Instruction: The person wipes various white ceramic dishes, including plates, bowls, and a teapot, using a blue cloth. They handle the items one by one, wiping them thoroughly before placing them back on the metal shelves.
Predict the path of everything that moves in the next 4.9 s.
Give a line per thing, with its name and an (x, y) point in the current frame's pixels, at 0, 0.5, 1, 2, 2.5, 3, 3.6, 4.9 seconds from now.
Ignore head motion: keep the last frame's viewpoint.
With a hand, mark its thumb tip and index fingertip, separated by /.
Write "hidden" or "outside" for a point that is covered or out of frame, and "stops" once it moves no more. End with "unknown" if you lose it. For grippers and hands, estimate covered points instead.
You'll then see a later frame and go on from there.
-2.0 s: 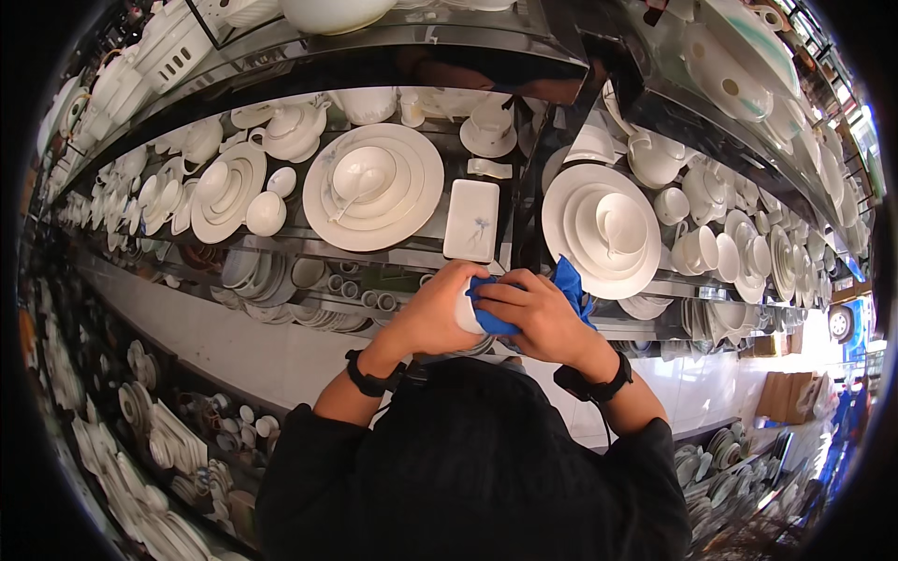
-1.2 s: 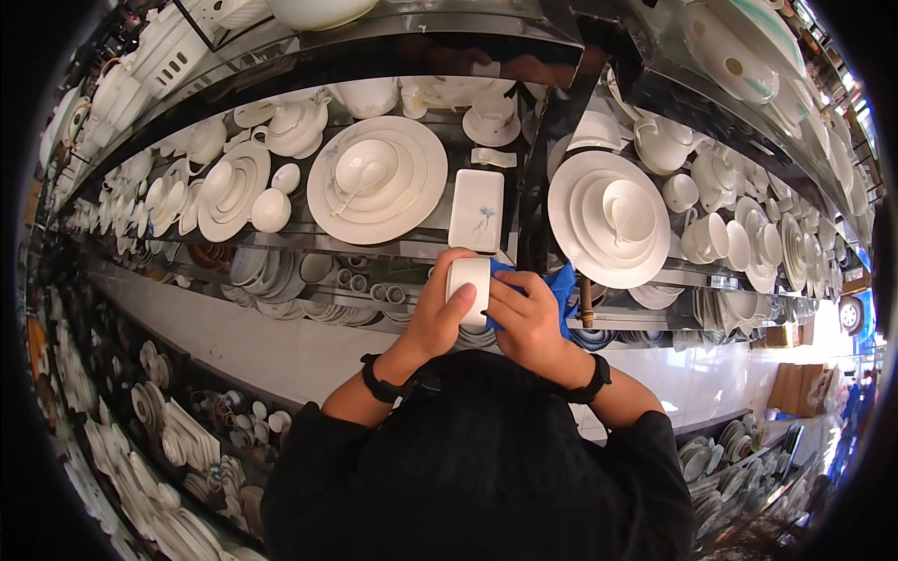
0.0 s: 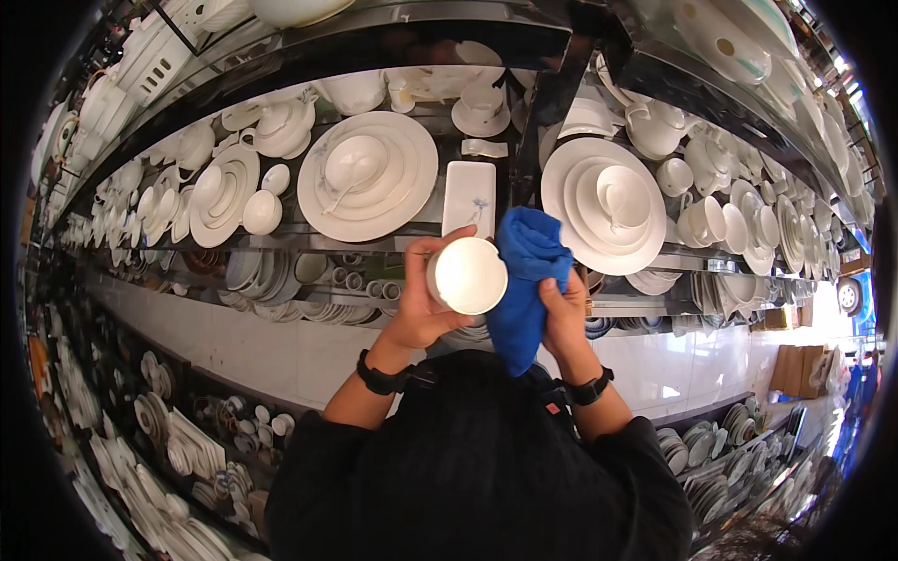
blue cloth: (525, 280) (515, 267) (510, 261) (531, 259) (580, 288) (665, 254) (656, 245) (510, 256)
small white cup with blue flower: (469, 275) (474, 283) (480, 277) (500, 262) (546, 255) (634, 186) (628, 185) (626, 191)
left hand: (477, 320)/(448, 238) (450, 289)/(468, 240) (464, 282)/(461, 254) (482, 271)/(467, 248) (521, 260)/(522, 241) (606, 175)/(600, 162) (606, 178)/(598, 172) (452, 230)/(438, 216)
right hand: (543, 278)/(531, 257) (512, 287)/(520, 240) (493, 279)/(514, 228) (500, 283)/(529, 226) (565, 313)/(572, 268) (676, 243)/(666, 213) (663, 230)/(654, 204) (500, 239)/(499, 217)

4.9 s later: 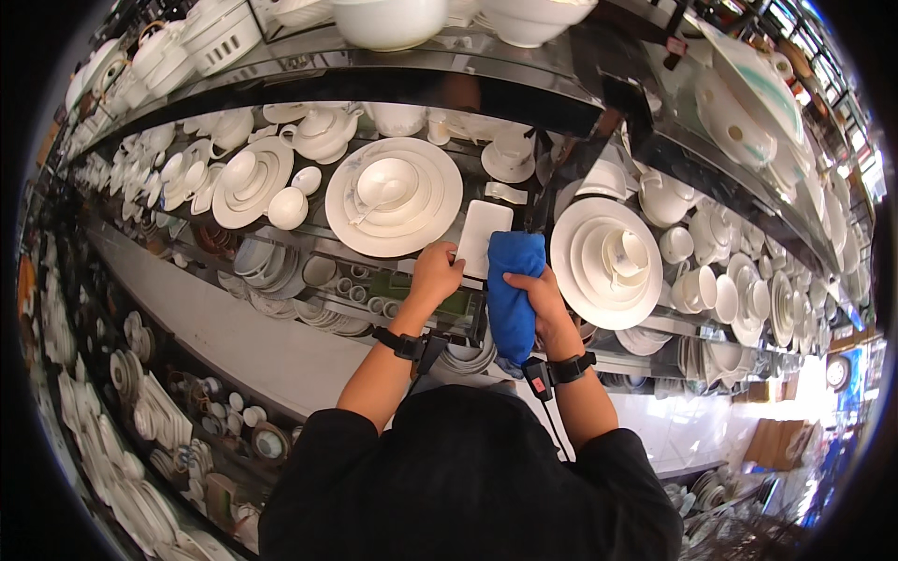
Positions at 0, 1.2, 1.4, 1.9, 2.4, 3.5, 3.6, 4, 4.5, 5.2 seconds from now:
blue cloth: (512, 295) (485, 259) (470, 264) (465, 306) (451, 313) (502, 270) (485, 255) (448, 280) (486, 309) (528, 311)
rectangular white dish: (483, 237) (467, 281) (464, 296) (460, 261) (435, 260) (463, 282) (466, 285) (456, 276) (464, 265) (479, 255)
left hand: (462, 262)/(451, 247) (469, 314)/(477, 248) (461, 318)/(472, 258) (428, 251)/(462, 253) (405, 248)/(447, 248) (471, 310)/(468, 264) (479, 318)/(478, 270) (407, 263)/(451, 251) (462, 246)/(469, 234) (464, 261)/(458, 230)
right hand: (506, 278)/(508, 258) (497, 286)/(499, 246) (491, 284)/(480, 244) (482, 322)/(461, 298) (468, 325)/(450, 299) (495, 282)/(509, 250) (491, 279)/(496, 241) (468, 300)/(450, 267) (496, 284)/(488, 271) (544, 287)/(528, 275)

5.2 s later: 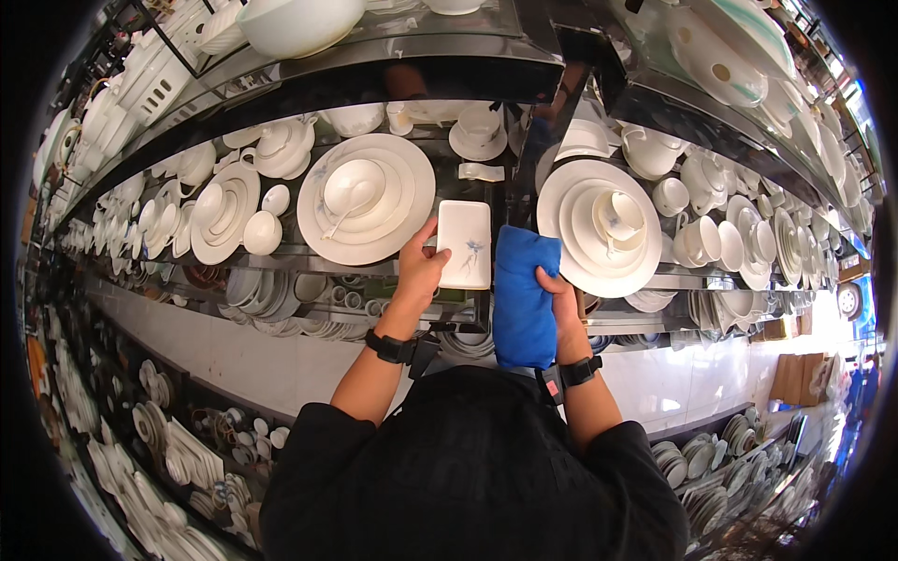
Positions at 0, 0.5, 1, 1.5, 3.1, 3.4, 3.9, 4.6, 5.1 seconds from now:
blue cloth: (525, 295) (511, 292) (504, 286) (505, 274) (459, 308) (465, 360) (527, 327) (471, 364) (503, 350)
rectangular white dish: (464, 244) (466, 237) (465, 231) stops
white ceramic spoon: (349, 203) (349, 203) (349, 203) (349, 203) (427, 313) (458, 297) (506, 376) (429, 280) (456, 238)
left hand: (450, 253)/(439, 221) (471, 275)/(451, 223) (463, 286)/(456, 231) (465, 269)/(456, 223) (433, 365)/(414, 368) (447, 364)/(433, 371) (462, 402)/(445, 422) (411, 319)/(403, 345) (442, 269)/(441, 298)
right hand: (538, 267)/(519, 256) (516, 263)/(507, 254) (504, 256)/(496, 250) (507, 245)/(502, 236) (471, 326)/(457, 285) (482, 373)/(470, 342) (558, 323)/(518, 309) (496, 330)/(471, 328) (515, 328)/(504, 314)

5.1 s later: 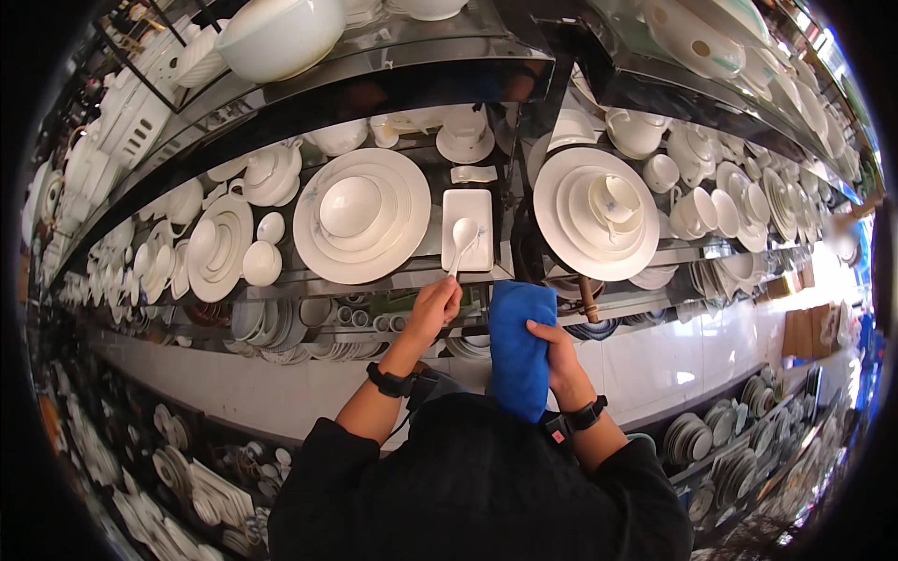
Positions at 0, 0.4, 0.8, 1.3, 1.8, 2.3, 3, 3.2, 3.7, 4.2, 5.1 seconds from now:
blue cloth: (521, 346) (527, 337) (518, 335) (512, 325) (509, 314) (483, 317) (440, 271) (438, 287) (467, 306) (438, 348) (432, 305)
white ceramic spoon: (460, 243) (461, 232) (462, 227) stops
white rice bowl: (349, 206) (349, 206) (349, 206) (349, 206) (349, 206) (358, 204) (395, 285) (393, 294) (409, 342) (381, 329) (404, 327)
left hand: (449, 276)/(452, 304) (452, 267)/(457, 293) (458, 267)/(468, 292) (454, 269)/(475, 279) (418, 274)/(422, 273) (381, 233)/(335, 182) (422, 324)/(394, 237) (430, 332)/(394, 247) (386, 305)/(427, 300) (365, 338)/(375, 294) (391, 342)/(388, 312)
right hand: (530, 323)/(516, 311) (534, 314)/(519, 300) (526, 307)/(513, 297) (519, 299)/(506, 289) (518, 291)/(506, 277) (490, 294)/(483, 274) (426, 289)/(426, 249) (419, 304)/(412, 265) (435, 357)/(405, 350) (450, 353)/(428, 331) (426, 334)/(421, 296)

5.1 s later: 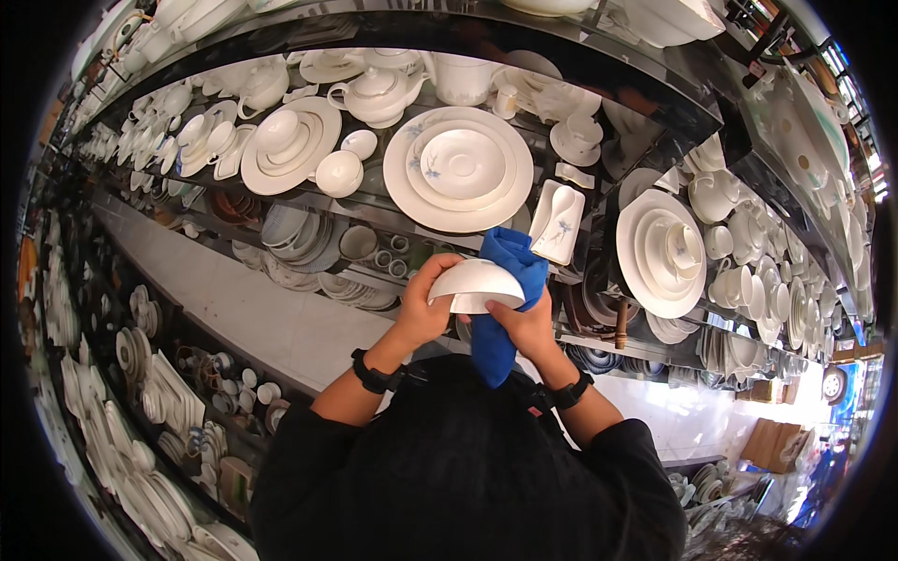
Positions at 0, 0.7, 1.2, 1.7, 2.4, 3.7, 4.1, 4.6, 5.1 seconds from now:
blue cloth: (511, 275) (504, 255) (404, 230) (374, 212) (502, 225) (492, 213) (414, 250) (410, 262) (436, 243)
white rice bowl: (476, 286) (462, 273) (355, 182) (355, 171) (333, 164) stops
small white plate with blue flower: (463, 164) (463, 164) (463, 164) (463, 164) (463, 164) (443, 223) (432, 224) (423, 222) (435, 260)
left hand: (456, 296)/(468, 266) (448, 284)/(442, 252) (325, 194)/(334, 168) (330, 173)/(333, 155) (377, 202)/(381, 179) (427, 266)/(441, 206) (411, 271)/(426, 216) (392, 224)/(420, 216) (403, 280)/(437, 237)
right hand: (494, 300)/(504, 264) (473, 288)/(484, 250) (403, 219)/(413, 193) (371, 191)/(385, 176) (505, 200)/(511, 191) (477, 226)/(506, 200) (437, 264)/(425, 234) (423, 278)/(409, 248) (444, 251)/(428, 226)

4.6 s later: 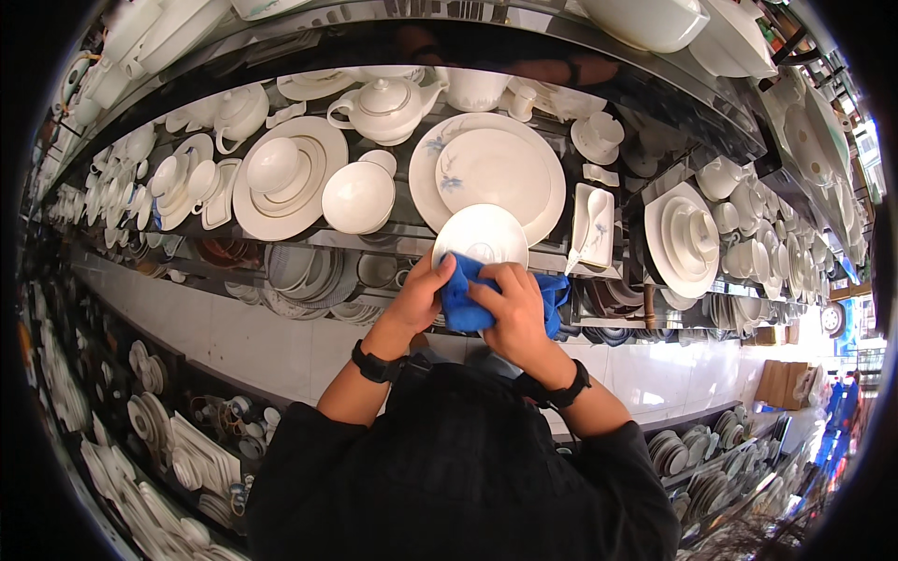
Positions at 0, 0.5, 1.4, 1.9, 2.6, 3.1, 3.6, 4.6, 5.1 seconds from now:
blue cloth: (474, 297) (504, 276) (566, 265) (551, 264) (466, 272) (544, 268) (546, 238) (434, 225) (427, 229)
small white plate with blue flower: (480, 252) (495, 288) (522, 281) (480, 267) (472, 242) (481, 234) (474, 260) (363, 191) (363, 194)
left hand: (448, 260)/(468, 242) (465, 314)/(488, 261) (493, 297)/(525, 277) (471, 315)/(478, 261) (414, 265)/(468, 245) (465, 268)/(480, 229) (437, 300)/(496, 291) (331, 212)/(333, 182) (335, 211)/(333, 188)
right hand: (488, 310)/(473, 283) (511, 281)/(495, 260) (570, 268)/(552, 247) (540, 266)/(546, 243) (472, 300)/(450, 265) (536, 279)/(547, 255) (534, 242)/(532, 211) (430, 200)/(434, 179) (421, 204)/(426, 185)

